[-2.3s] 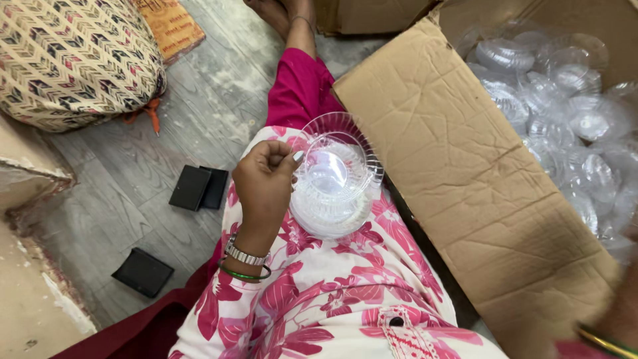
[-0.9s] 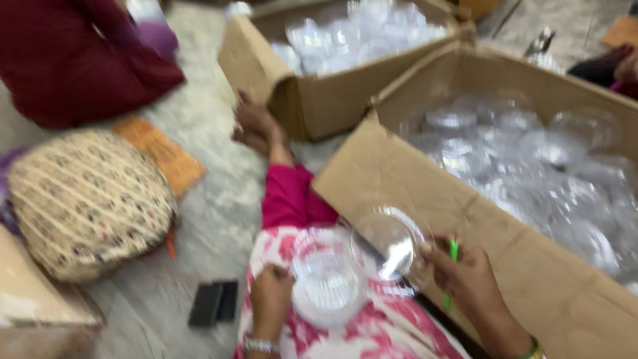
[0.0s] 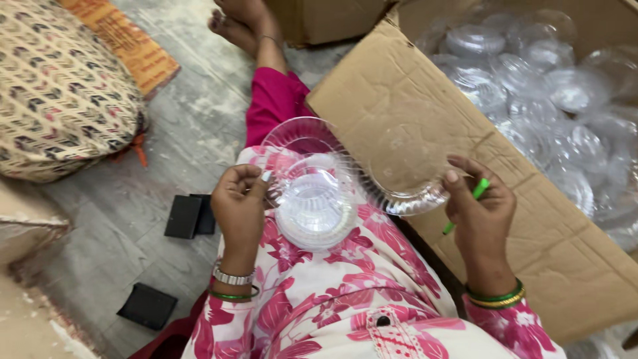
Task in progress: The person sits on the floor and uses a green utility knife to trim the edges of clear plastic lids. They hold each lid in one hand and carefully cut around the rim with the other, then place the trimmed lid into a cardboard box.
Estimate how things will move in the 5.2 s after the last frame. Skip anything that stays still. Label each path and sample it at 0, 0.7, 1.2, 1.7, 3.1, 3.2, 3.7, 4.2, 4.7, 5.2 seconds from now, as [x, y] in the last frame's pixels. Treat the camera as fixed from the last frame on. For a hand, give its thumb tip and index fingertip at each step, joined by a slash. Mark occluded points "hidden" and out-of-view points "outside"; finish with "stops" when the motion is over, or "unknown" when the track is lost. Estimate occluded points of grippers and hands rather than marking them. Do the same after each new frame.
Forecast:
green utility knife: [469, 203] [447, 209] [433, 208] [401, 215] [396, 223] [395, 225] [388, 232] [385, 241] [383, 243] [382, 248]
clear fluted plastic lid: [307, 165] [328, 160] [310, 175] [325, 204] [327, 290] [327, 292] [331, 297] [328, 300] stops
clear fluted plastic lid: [402, 163] [377, 180] [370, 178] [337, 205] [344, 279] [344, 281] [344, 291] [338, 294] [336, 295] [333, 298]
left hand: [264, 178]/[260, 172] [284, 175]/[280, 172] [271, 175]/[273, 166] [310, 199]/[311, 196] [351, 230]/[340, 241] [355, 235]/[345, 244] [366, 251]/[353, 253] [360, 249]/[347, 254] stops
right hand: [449, 174]/[451, 160] [423, 189]/[422, 174] [415, 190]/[410, 177] [379, 215]/[374, 202] [425, 277]/[374, 235] [427, 276]/[375, 238] [413, 282]/[381, 252] [407, 298]/[381, 258] [406, 298]/[382, 257] [400, 301]/[381, 262]

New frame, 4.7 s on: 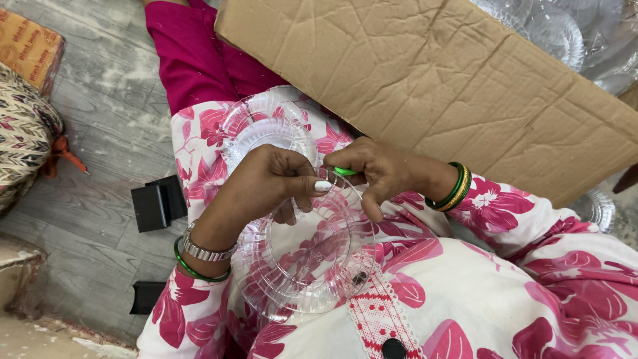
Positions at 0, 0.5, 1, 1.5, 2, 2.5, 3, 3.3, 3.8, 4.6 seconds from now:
green utility knife: [345, 171] [346, 176] [355, 188] [344, 176] [346, 182] [346, 185] [345, 185] [343, 184] [350, 195] [346, 187]
clear fluted plastic lid: [303, 247] [301, 250] [291, 248] [296, 248] [295, 251] [291, 252] [292, 250] [288, 250] [285, 252] [290, 249]
clear fluted plastic lid: [309, 239] [307, 243] [299, 241] [302, 242] [300, 245] [296, 246] stops
left hand: [323, 185]/[313, 194] [322, 188]/[311, 198] [304, 184]/[300, 193] [307, 184]/[305, 191] [307, 186]/[307, 192] [303, 188]/[295, 197] [306, 188]/[300, 196] [301, 188]/[294, 197] stops
right hand: [378, 223]/[351, 184] [374, 227]/[352, 190] [362, 229]/[362, 192] [372, 243]/[355, 184] [370, 244]/[351, 195] [365, 249]/[359, 194] [366, 252]/[359, 199] [364, 252]/[352, 199] [359, 250]/[358, 202] [365, 255]/[359, 198]

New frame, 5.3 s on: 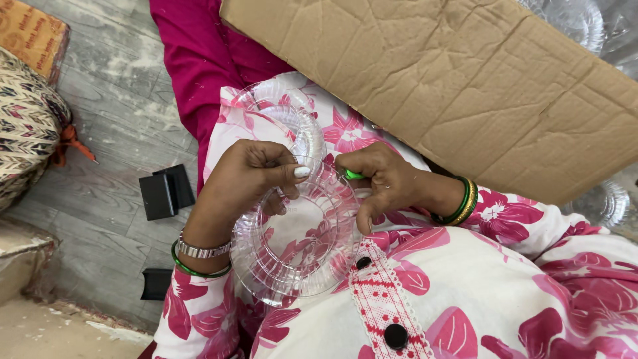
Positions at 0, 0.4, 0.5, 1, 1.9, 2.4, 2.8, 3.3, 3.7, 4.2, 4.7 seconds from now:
green utility knife: [353, 175] [350, 168] [348, 169] [349, 164] [350, 165] [349, 164] [353, 172] [351, 164] [353, 172] [353, 159] [352, 154]
clear fluted plastic lid: [293, 233] [293, 231] [293, 230] [291, 225] [290, 222] [288, 221] [287, 216] [289, 211] [283, 203] [289, 200] [285, 192]
clear fluted plastic lid: [297, 229] [297, 227] [296, 226] [294, 222] [293, 218] [291, 218] [290, 213] [292, 208] [287, 198] [292, 196] [289, 187]
left hand: [300, 168]/[295, 178] [297, 168]/[291, 179] [297, 167]/[291, 178] [292, 163]/[287, 173] [289, 159]/[285, 170] [283, 157]/[277, 168] [278, 150]/[272, 164] [281, 147]/[275, 160] [271, 143]/[267, 156] [271, 139]/[267, 151] [265, 133]/[262, 147]
right hand: [366, 231]/[359, 189] [367, 234]/[360, 185] [368, 239]/[358, 181] [358, 233]/[360, 180] [356, 238]/[361, 176] [351, 229]/[359, 177] [348, 222]/[357, 180] [349, 225]/[356, 173] [342, 215]/[361, 175] [345, 216]/[365, 168] [340, 201]/[363, 165]

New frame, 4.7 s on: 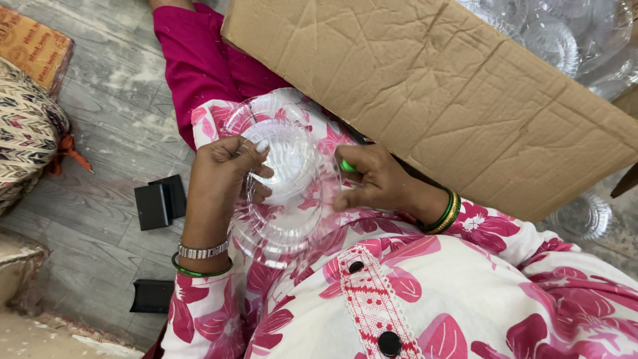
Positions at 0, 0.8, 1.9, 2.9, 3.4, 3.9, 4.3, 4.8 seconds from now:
green utility knife: [347, 166] [345, 170] [374, 148] hidden hidden hidden [383, 86] [367, 129]
clear fluted plastic lid: [281, 201] [282, 203] [284, 175] hidden hidden hidden hidden hidden
clear fluted plastic lid: [285, 196] [285, 198] [288, 166] hidden hidden hidden hidden hidden
clear fluted plastic lid: [266, 136] [266, 136] [266, 136] [266, 136] [260, 137] [256, 126] [278, 131] [280, 168]
left hand: [263, 144]/[260, 157] [263, 149]/[262, 160] [239, 131]/[242, 143] [243, 148]/[225, 140] [236, 147]/[222, 142] [235, 130]/[223, 126] [233, 138]/[221, 131] [241, 135]/[246, 133]
right hand: [335, 210]/[357, 176] [334, 210]/[359, 177] [353, 142]/[354, 146] unknown

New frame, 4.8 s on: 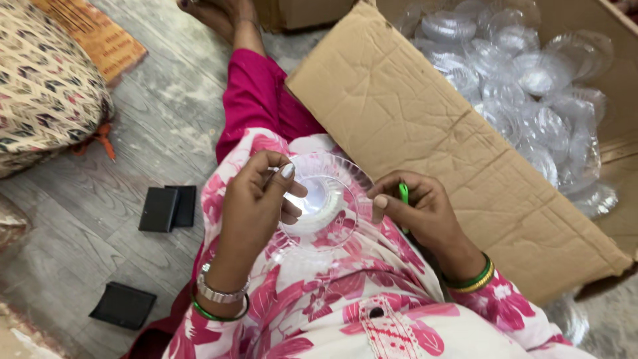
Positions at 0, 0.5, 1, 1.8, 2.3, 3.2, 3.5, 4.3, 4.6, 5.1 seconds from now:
green utility knife: [404, 195] [384, 208] [381, 213] [408, 204] [440, 198] [439, 190] [415, 188] [404, 204] [389, 197] [387, 210]
clear fluted plastic lid: [321, 209] [339, 269] [339, 269] [346, 228] [375, 165] [379, 156] [346, 174] [319, 185] [329, 266] [340, 268]
clear fluted plastic lid: hidden [313, 197] [313, 197] [313, 197] [303, 199] [296, 164] [315, 195] [312, 188] [329, 267] [345, 269]
left hand: [290, 169]/[293, 169] [330, 208]/[335, 208] [336, 210]/[340, 214] [299, 171]/[308, 173] [272, 190]/[256, 187] [260, 151]/[259, 148] [284, 160]/[286, 160] [280, 162]/[284, 154] [325, 211]/[336, 206] [344, 218]/[359, 210]
right hand: [377, 199]/[372, 193] [406, 264]/[369, 221] [411, 272]/[378, 229] [380, 197]/[374, 191] [419, 174]/[418, 160] [422, 166]/[423, 153] [388, 181]/[393, 158] [381, 196]/[380, 173] [411, 226]/[371, 209] [410, 252]/[397, 226]

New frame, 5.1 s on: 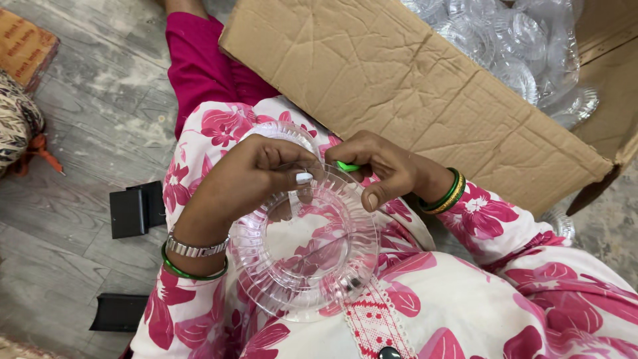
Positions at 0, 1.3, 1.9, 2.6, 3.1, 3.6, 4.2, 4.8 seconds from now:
green utility knife: [347, 166] [343, 183] [343, 190] [343, 193] [341, 195] [343, 194] [341, 195] [347, 216]
clear fluted plastic lid: [308, 237] [299, 255] [294, 256] [292, 255] [291, 255] [289, 254] [288, 256] [282, 251]
clear fluted plastic lid: [303, 242] [294, 259] [290, 261] [288, 260] [286, 259] [283, 259] [283, 260] [277, 254]
left hand: [307, 183]/[321, 172] [292, 197]/[309, 182] [292, 193]/[303, 188] [286, 194]/[298, 188] [282, 197]/[295, 190] [274, 197]/[290, 187] [278, 197]/[291, 188] [271, 191]/[283, 184]
right hand: [373, 207]/[364, 180] [373, 234]/[351, 194] [372, 247]/[341, 204] [368, 262]/[352, 202] [362, 257]/[346, 209] [360, 259]/[339, 207] [355, 259]/[341, 209] [343, 249]/[345, 222]

